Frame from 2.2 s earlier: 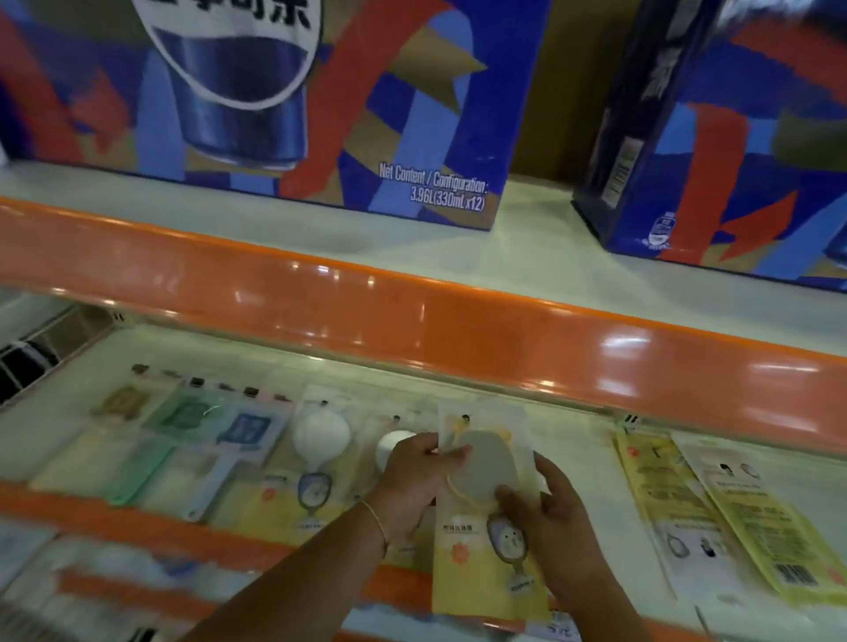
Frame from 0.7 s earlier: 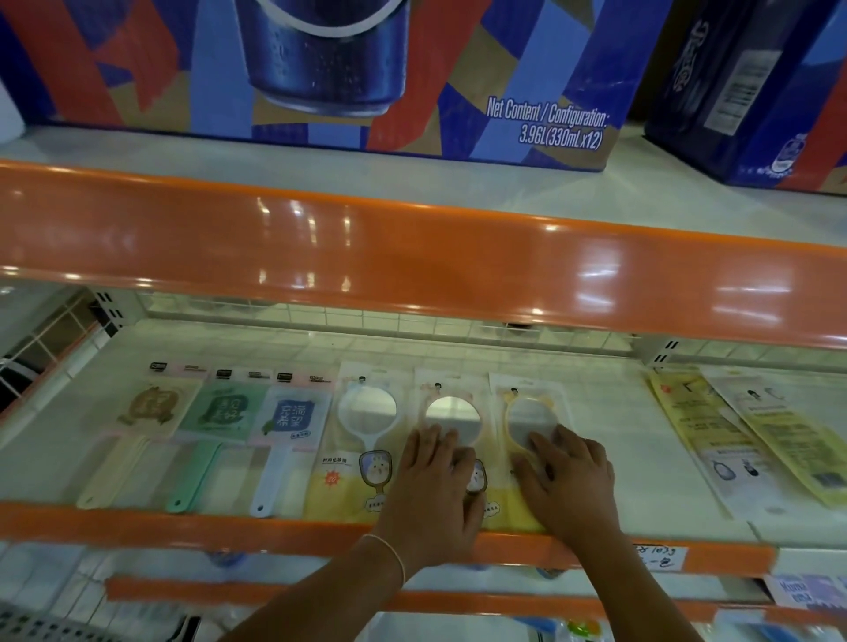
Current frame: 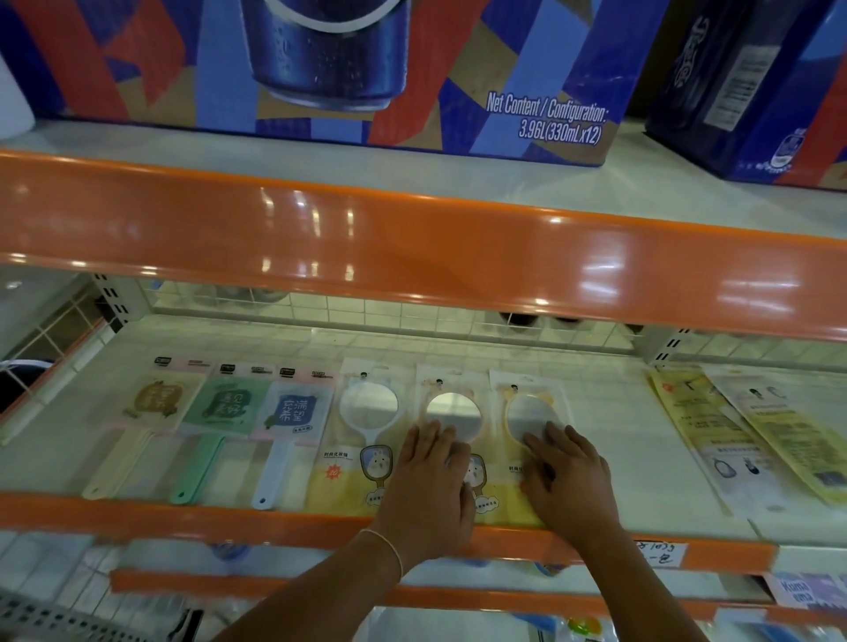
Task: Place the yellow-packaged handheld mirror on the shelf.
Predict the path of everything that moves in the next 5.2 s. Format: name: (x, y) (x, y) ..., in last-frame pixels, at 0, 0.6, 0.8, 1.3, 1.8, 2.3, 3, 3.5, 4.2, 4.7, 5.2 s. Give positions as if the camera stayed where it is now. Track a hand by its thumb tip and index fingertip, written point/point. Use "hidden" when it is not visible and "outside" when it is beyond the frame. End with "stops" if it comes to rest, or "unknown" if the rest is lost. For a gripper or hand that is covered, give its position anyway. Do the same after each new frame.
yellow-rimmed hand mirror in yellow package: (786, 434) (786, 434) (786, 434) (795, 431) (763, 441) (605, 437) (580, 451) (541, 447) stops
left hand: (462, 485)/(457, 451) (573, 450)/(556, 440) (646, 431)/(622, 414) (748, 448)/(728, 418) (713, 408)/(710, 433) (582, 405)/(582, 402) (479, 457)/(476, 437) (488, 486)/(478, 445) (499, 495)/(481, 443) (538, 486)/(505, 430) (533, 490)/(505, 440)
right hand: (528, 464)/(527, 447) (610, 456)/(605, 447) (708, 445)/(713, 431) (790, 459)/(792, 468) (840, 422)/(830, 432) (675, 443)/(667, 438) (593, 434)/(604, 403) (546, 440)/(558, 419) (545, 456)/(547, 420) (554, 460)/(557, 431) (546, 461)/(550, 437)

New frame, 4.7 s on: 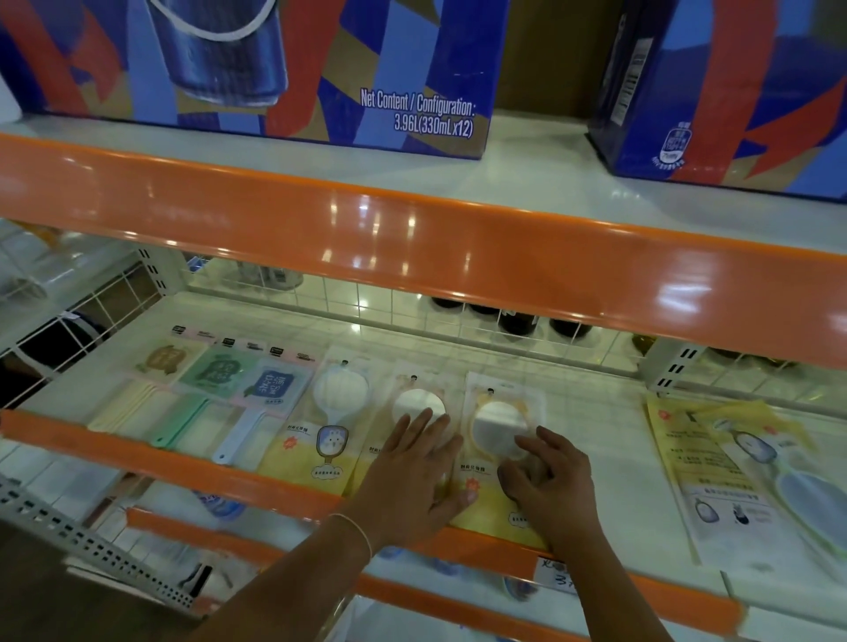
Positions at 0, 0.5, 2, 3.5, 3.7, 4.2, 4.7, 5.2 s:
green-rimmed hand mirror in yellow package: (797, 486) (797, 486) (820, 496) outside (805, 507) (748, 499) (741, 486) (757, 486)
left hand: (472, 487)/(459, 430) (469, 491)/(459, 440) (712, 522)/(700, 483) (616, 492)/(609, 450) (584, 487)/(579, 443) (570, 481)/(570, 441) (609, 421)/(607, 391) (654, 442)/(651, 405)
right hand: (504, 468)/(516, 439) (500, 468)/(511, 446) (819, 541)/outside outside (787, 521)/(798, 558) (739, 533)/(797, 520) (761, 528)/(836, 551) (748, 518)/(828, 524)

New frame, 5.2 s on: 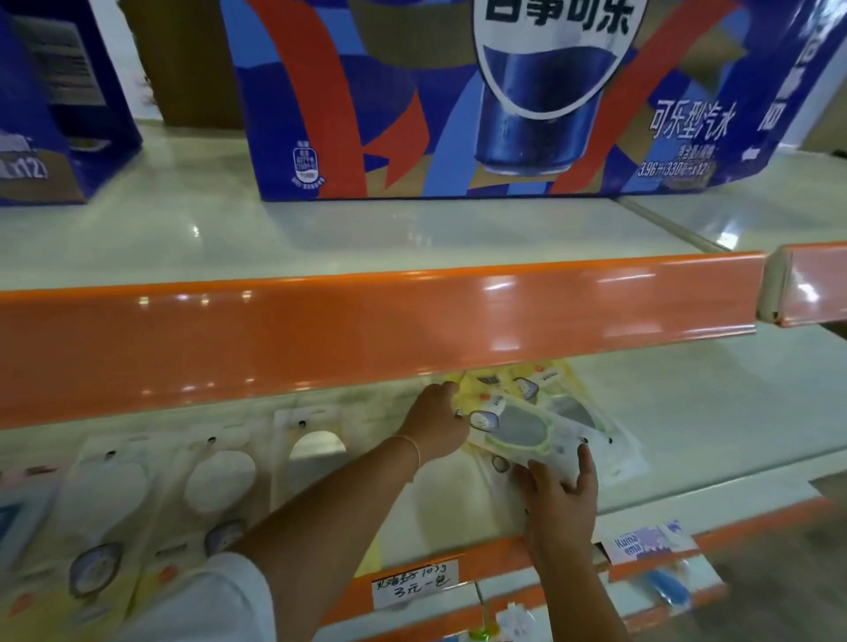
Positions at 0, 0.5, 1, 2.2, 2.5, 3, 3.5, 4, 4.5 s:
green-rimmed hand mirror in yellow package: (529, 430) (535, 431) (445, 432) (367, 511) (412, 497) (413, 474) stops
left hand: (459, 418)/(453, 384) (470, 413)/(461, 405) (426, 452)/(424, 427) (242, 608)/(261, 571) (321, 524)/(328, 494) (346, 526)/(325, 484) (345, 524)/(324, 482) stops
right hand: (530, 459)/(579, 438) (526, 451)/(542, 437) (460, 436)/(449, 430) (383, 478)/(396, 471) (408, 472)/(437, 452) (415, 459)/(421, 427) (397, 488)/(402, 449) (385, 503)/(404, 451) (388, 509)/(407, 455)

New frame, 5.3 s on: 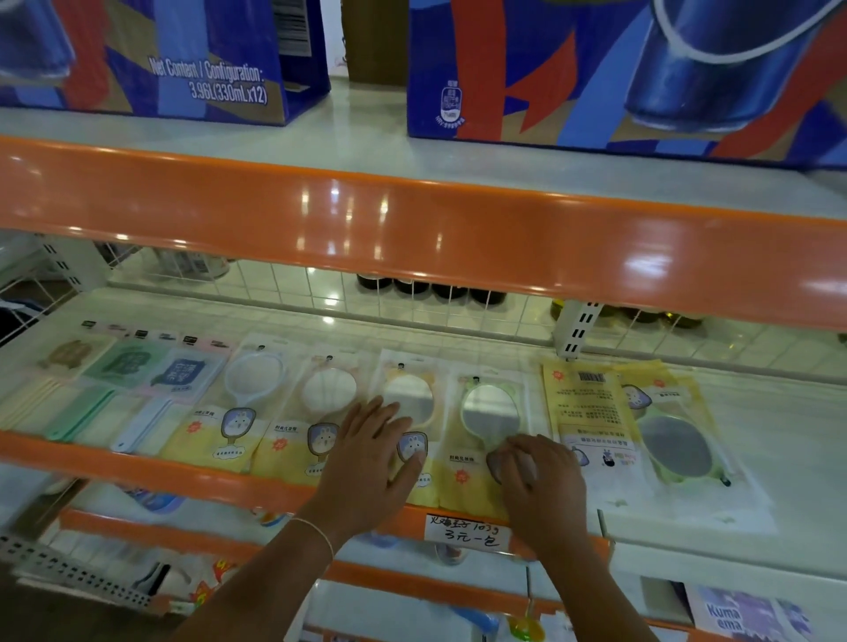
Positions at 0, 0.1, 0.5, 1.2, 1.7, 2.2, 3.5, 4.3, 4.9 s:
pink-rimmed hand mirror in yellow package: (592, 434) (592, 434) (590, 437) (611, 433) (561, 411) (438, 408) (331, 466) (363, 466) (345, 415)
left hand: (420, 450)/(410, 423) (438, 444)/(429, 419) (548, 465)/(538, 425) (554, 466)/(544, 430) (522, 413)/(508, 379) (418, 394)/(429, 390) (293, 409)/(306, 437) (293, 416)/(298, 433) (263, 423)/(272, 400)
right hand: (506, 452)/(500, 457) (536, 441)/(539, 435) (578, 457)/(632, 437) (609, 449)/(646, 423) (578, 424)/(580, 407) (455, 422)/(450, 416) (344, 433)/(340, 410) (365, 429)/(396, 402) (341, 386)/(387, 366)

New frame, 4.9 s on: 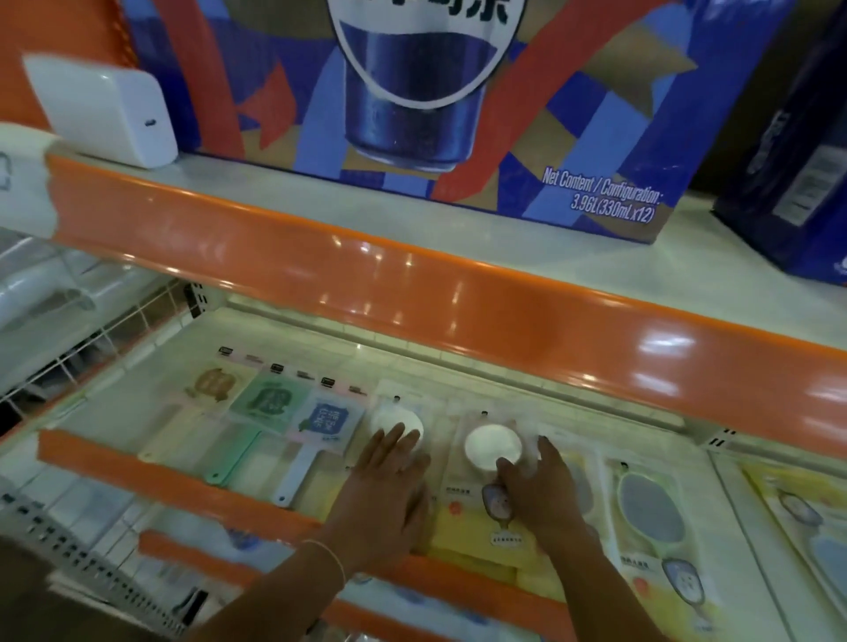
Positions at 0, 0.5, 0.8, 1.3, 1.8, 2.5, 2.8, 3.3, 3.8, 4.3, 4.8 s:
pink-rimmed hand mirror in yellow package: (487, 487) (478, 482) (475, 482) stops
green-rimmed hand mirror in yellow package: (821, 536) (821, 536) (821, 536) (821, 536) (821, 536) (821, 536) (821, 536) (825, 565) (831, 575) (739, 579) (688, 557)
left hand: (425, 494)/(425, 465) (417, 493)/(416, 471) (420, 492)/(419, 471) (422, 494)/(424, 474) (422, 494)/(423, 472) (528, 509)/(524, 496) (685, 527)/(678, 485) (838, 595)/(815, 544) (831, 598)/(807, 544) (697, 464)/(661, 443) (636, 464)/(613, 475)
right hand: (499, 460)/(537, 440) (459, 488)/(473, 487) (456, 494)/(469, 483) (454, 499)/(466, 468) (451, 502)/(464, 468) (588, 528)/(577, 525) (736, 550)/(730, 540) outside outside outside/(824, 569) (791, 585)/(734, 527)

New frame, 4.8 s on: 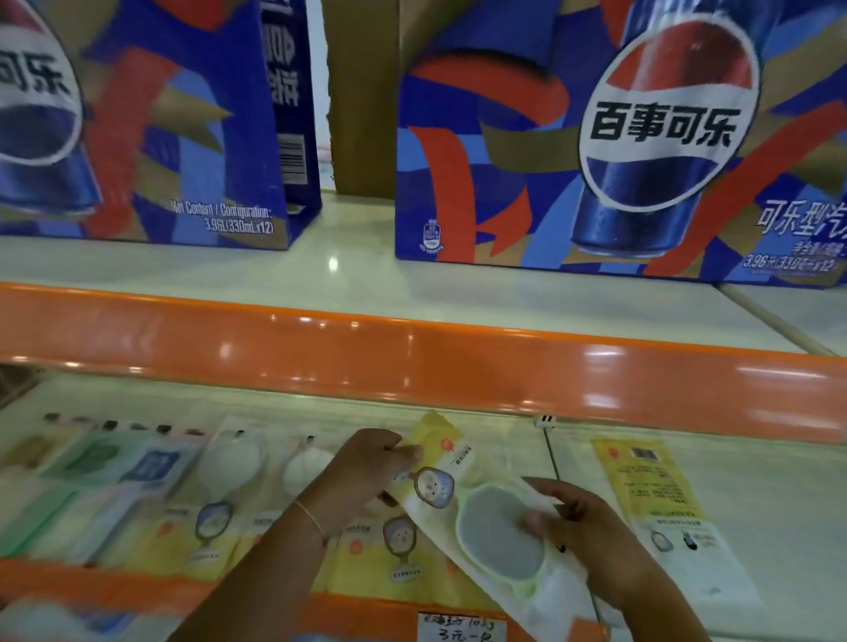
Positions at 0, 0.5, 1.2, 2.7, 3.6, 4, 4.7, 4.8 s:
green-rimmed hand mirror in yellow package: (496, 527) (478, 496) (473, 506) (484, 521) (468, 518) stops
left hand: (421, 447)/(390, 461) (413, 499)/(403, 526) (438, 530)/(438, 560) (412, 561)/(413, 516) (404, 563)/(400, 522) stops
right hand: (525, 527)/(514, 488) (489, 496)/(477, 493) (492, 479)/(484, 476) (492, 513)/(507, 495) (438, 516)/(471, 475) stops

